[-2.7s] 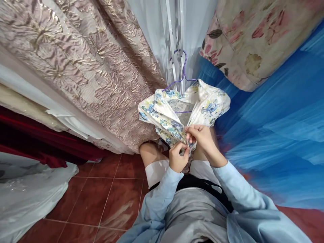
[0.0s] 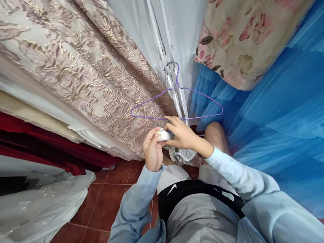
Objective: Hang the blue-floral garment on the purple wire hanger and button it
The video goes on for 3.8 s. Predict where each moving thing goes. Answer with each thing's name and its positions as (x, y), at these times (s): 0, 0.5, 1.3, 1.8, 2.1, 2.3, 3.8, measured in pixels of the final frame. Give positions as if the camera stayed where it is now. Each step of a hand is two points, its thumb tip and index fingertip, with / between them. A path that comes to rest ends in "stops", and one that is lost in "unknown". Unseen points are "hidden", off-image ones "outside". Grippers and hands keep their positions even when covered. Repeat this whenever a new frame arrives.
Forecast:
blue-floral white garment: (178, 148) (180, 147) (161, 147) (166, 140) (168, 134) (180, 127) (191, 129)
purple wire hanger: (177, 97) (177, 97) (181, 96) (187, 94) (182, 94) (182, 91) (184, 88)
right hand: (163, 144)/(164, 134) (172, 130)/(168, 136) (185, 122)/(175, 124) (180, 124)/(171, 126) (206, 114)/(198, 111) (217, 100)/(214, 103) (232, 104)/(231, 101)

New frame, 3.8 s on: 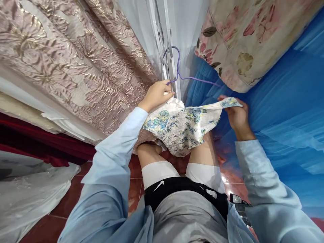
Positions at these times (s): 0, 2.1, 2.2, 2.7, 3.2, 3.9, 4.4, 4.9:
blue-floral white garment: (183, 127) (154, 159) (145, 156) (167, 129) (173, 132) (176, 125) (177, 121) (178, 116)
purple wire hanger: (181, 82) (131, 103) (126, 104) (166, 87) (170, 97) (171, 97) (170, 92) (170, 92)
left hand: (174, 93)/(166, 94) (139, 83)/(157, 96) (128, 78)/(148, 94) (182, 53)/(178, 67) (148, 117)/(155, 123) (176, 136)/(176, 139) (172, 132)/(171, 129) (176, 118)/(176, 119)
right hand: (227, 105)/(227, 101) (171, 127)/(168, 119) (175, 129)/(173, 120) (224, 84)/(215, 78) (218, 98)/(209, 100) (214, 102)/(216, 98) (180, 130)/(181, 129) (191, 118)/(194, 113)

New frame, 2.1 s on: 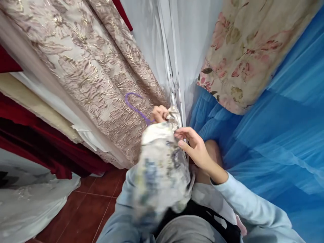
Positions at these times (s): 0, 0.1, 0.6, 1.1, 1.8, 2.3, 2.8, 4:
blue-floral white garment: (161, 169) (154, 165) (173, 143) (179, 147) (181, 141) (182, 137) (183, 133) (181, 137)
purple wire hanger: (146, 120) (141, 121) (173, 108) (176, 116) (177, 116) (177, 112) stops
left hand: (156, 107)/(166, 116) (148, 103)/(160, 114) (187, 86)/(183, 95) (157, 132)/(162, 138) (180, 152)/(181, 154) (177, 147)/(176, 144) (181, 134)/(181, 136) (183, 160)/(185, 159)
right hand: (177, 140)/(175, 134) (181, 142)/(179, 135) (220, 109)/(213, 104) (216, 119)/(210, 120) (214, 122)/(216, 118) (184, 146)/(186, 145) (195, 135)/(197, 131) unknown

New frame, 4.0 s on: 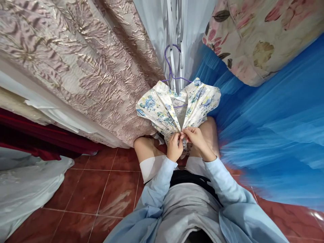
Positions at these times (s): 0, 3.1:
left hand: (181, 138)/(183, 138) (249, 176)/(241, 174)

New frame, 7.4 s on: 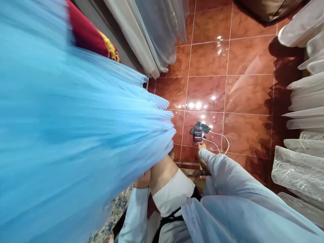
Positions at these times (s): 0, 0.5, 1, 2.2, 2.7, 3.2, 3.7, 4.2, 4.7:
blue-floral white garment: (114, 213) (114, 213) (114, 213) outside (81, 219) (98, 197) (129, 218) (138, 212) (136, 212)
smartphone with white cable: (198, 135) (193, 170) hidden hidden hidden hidden hidden hidden hidden

